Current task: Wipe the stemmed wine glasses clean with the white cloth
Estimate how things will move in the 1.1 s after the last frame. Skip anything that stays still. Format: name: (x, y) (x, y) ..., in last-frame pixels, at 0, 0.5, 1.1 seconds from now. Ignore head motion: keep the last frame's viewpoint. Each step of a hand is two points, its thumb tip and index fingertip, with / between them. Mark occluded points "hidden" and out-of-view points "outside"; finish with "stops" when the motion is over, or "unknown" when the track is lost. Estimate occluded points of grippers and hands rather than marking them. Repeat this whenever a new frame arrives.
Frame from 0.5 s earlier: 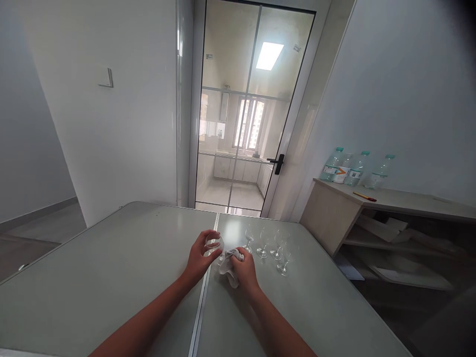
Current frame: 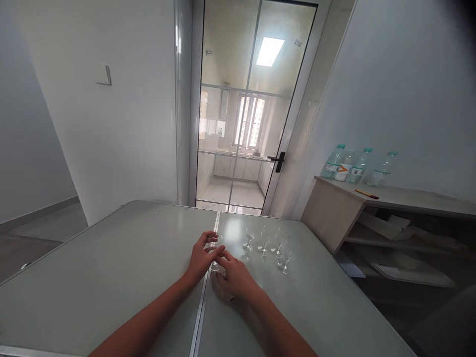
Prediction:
clear stemmed wine glass: (215, 253) (222, 255) (260, 254)
white cloth: (222, 288) (229, 295) (252, 294)
left hand: (223, 246)/(216, 235) (229, 253)/(224, 238) (228, 251)/(225, 242)
right hand: (221, 275)/(210, 259) (224, 279)/(216, 266) (249, 273)/(250, 269)

